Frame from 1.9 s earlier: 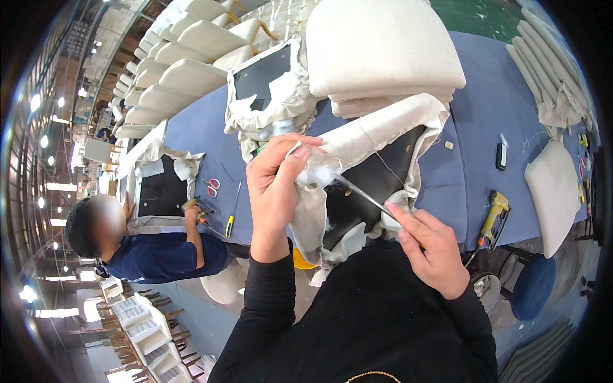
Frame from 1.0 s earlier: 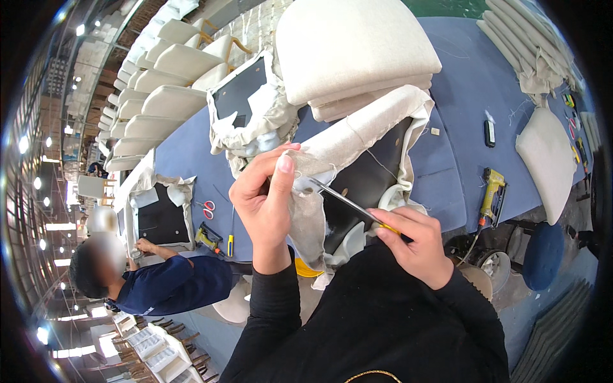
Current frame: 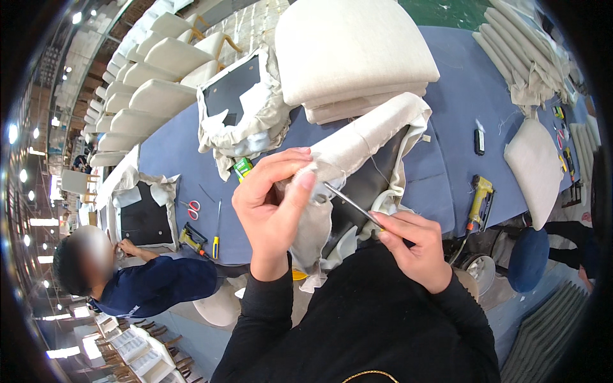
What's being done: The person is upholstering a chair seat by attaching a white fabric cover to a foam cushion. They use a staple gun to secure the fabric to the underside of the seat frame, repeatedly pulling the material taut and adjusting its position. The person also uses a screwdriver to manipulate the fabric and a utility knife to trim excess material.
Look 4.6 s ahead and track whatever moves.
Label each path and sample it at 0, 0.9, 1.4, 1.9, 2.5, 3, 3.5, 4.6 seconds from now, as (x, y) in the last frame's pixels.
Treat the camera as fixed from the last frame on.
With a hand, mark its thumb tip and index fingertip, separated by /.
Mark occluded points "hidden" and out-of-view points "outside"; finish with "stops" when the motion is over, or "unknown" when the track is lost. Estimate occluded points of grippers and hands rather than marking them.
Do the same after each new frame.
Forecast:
white fabric-covered seat cushion: (354, 180) (394, 209) (400, 212) (408, 216) (409, 216) (415, 217) (417, 209) (402, 214)
yellow-handled screwdriver: (374, 220) (475, 294) (484, 295) (477, 297) (496, 234) (486, 191) (502, 185) (504, 185)
left hand: (312, 178)/(301, 157) (404, 284)/(407, 208) (404, 294)/(412, 225) (410, 307)/(402, 247) (409, 294)/(396, 277) (409, 301)/(440, 253) (452, 262)/(485, 208) (430, 261)/(428, 199)
right hand: (380, 234)/(373, 212) (469, 307)/(471, 281) (478, 310)/(476, 285) (474, 316)/(472, 288) (467, 236)/(470, 244) (464, 195)/(447, 188) (484, 186)/(466, 177) (491, 182)/(474, 164)

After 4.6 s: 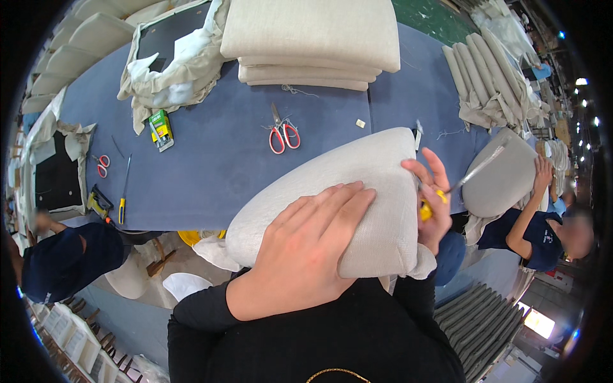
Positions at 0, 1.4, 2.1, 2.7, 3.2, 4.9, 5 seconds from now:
white fabric-covered seat cushion: (330, 201) (345, 202) (336, 206) (344, 175) (324, 169) (335, 151) (335, 150)
yellow-handled screwdriver: (447, 193) (459, 232) (439, 229) (381, 132) (321, 182) (261, 204) (260, 205)
left hand: (359, 258)/(371, 193) (372, 267)/(404, 196) (372, 270)/(387, 180) (370, 170)/(374, 131) (313, 209)/(309, 197) (262, 194)/(261, 180) (261, 194)/(259, 180)
right hand: (434, 187)/(419, 164) (449, 245)/(429, 238) (469, 251)/(409, 195) (440, 171)/(405, 95) (389, 131)/(381, 116) (380, 230)/(398, 171) (378, 231)/(396, 173)

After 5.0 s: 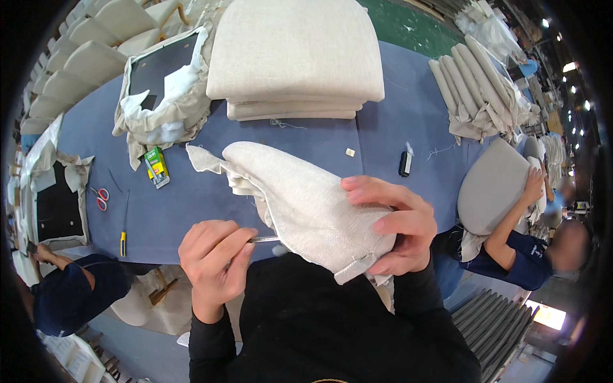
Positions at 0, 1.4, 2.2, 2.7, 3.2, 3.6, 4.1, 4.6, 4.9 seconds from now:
white fabric-covered seat cushion: (311, 209) (303, 262) (291, 229) (309, 197) (309, 193) (312, 194) stops
yellow-handled screwdriver: (255, 240) (231, 228) (211, 207) stops
left hand: (250, 244)/(247, 232) (246, 315)/(239, 224) (231, 216)/(221, 173) (229, 249)/(241, 239) (264, 212)/(245, 201) (255, 203)/(242, 191) (246, 202)/(233, 193) (244, 196)/(247, 199) (269, 178)/(281, 185)
right hand: (356, 277)/(369, 228) (325, 330)/(331, 254) (381, 214)/(377, 208) (378, 219)/(381, 213) (389, 206)/(376, 207) (381, 223)/(366, 223) (376, 203)/(357, 204) (388, 208)/(374, 209) (332, 232)/(339, 224)

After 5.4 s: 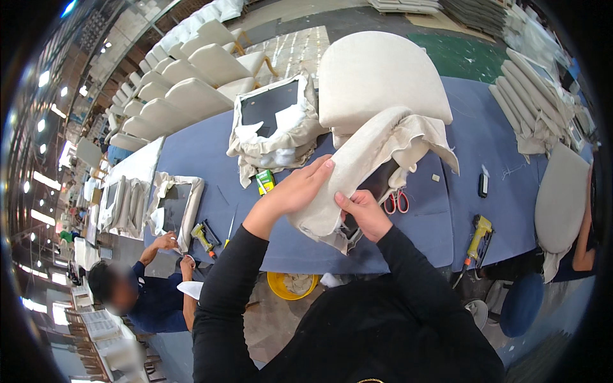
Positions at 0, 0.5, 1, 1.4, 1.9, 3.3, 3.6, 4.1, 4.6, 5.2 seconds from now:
white fabric-covered seat cushion: (364, 177) (373, 172) (372, 174) (369, 178) (366, 178) (374, 178) (374, 175) (378, 172) (369, 169) (372, 168)
yellow pneumatic staple gun: (479, 238) (479, 238) (477, 236) (461, 218) (363, 203) (391, 196) (384, 192) (385, 192) (368, 193) (371, 192)
left hand: (332, 165)/(328, 156) (332, 180)/(322, 142) (335, 179)/(313, 149) (331, 153)/(315, 148) (328, 147)/(320, 134) (340, 175)/(351, 136) (338, 178)/(351, 136) (340, 183)/(351, 134) (322, 157)/(319, 137) (327, 184)/(342, 139)
right hand: (337, 194)/(330, 207) (380, 230)/(378, 220) (464, 252)/(475, 235) (452, 214)/(450, 214) (346, 217)/(349, 203) (366, 203)/(374, 177) (362, 201)/(369, 175) (362, 204)/(367, 176) (352, 209)/(355, 170) (351, 206)/(355, 174)

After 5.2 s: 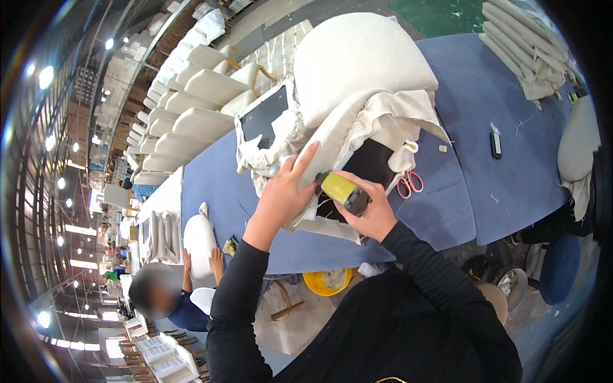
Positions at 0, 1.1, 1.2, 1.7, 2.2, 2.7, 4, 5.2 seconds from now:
yellow pneumatic staple gun: (342, 191) (341, 202) (341, 202) (332, 214) (343, 212) (341, 213) (345, 219) (328, 245)
left hand: (315, 187)/(315, 142) (302, 191)/(306, 157) (303, 194)/(308, 157) (304, 204)/(311, 157) (290, 182)/(294, 173) (299, 202)/(298, 169) (302, 218)/(299, 176) (296, 227)/(304, 177)
right hand: (339, 204)/(336, 173) (338, 214)/(331, 181) (337, 217)/(330, 183) (332, 226)/(324, 190) (336, 221)/(330, 190) (331, 224)/(326, 192) (336, 231)/(329, 199) (329, 262)/(313, 219)

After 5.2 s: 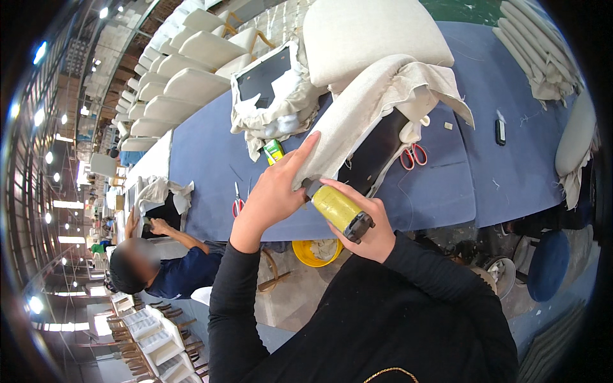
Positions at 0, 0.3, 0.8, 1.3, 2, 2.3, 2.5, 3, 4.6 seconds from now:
white fabric-covered seat cushion: (369, 129) (368, 129) (369, 125) (368, 131) (451, 177) (446, 184) (443, 180) (442, 181) (468, 179)
yellow pneumatic staple gun: (339, 210) (340, 208) (345, 203) (413, 172) hidden hidden hidden hidden hidden
left hand: (301, 189)/(316, 132) (304, 189)/(316, 132) (306, 186)/(312, 130) (319, 201)/(299, 149) (395, 241)/(407, 206) (403, 234)/(420, 217) (397, 224)/(413, 212) (398, 227)/(415, 211) (396, 153)/(394, 106)
right hand: (337, 229)/(325, 179) (338, 228)/(327, 177) (338, 218)/(332, 173) (408, 185)/(410, 157) (490, 136)/(503, 130) (496, 171)/(496, 171) (495, 215)/(481, 208) (494, 234)/(477, 225) (513, 198)/(510, 186)

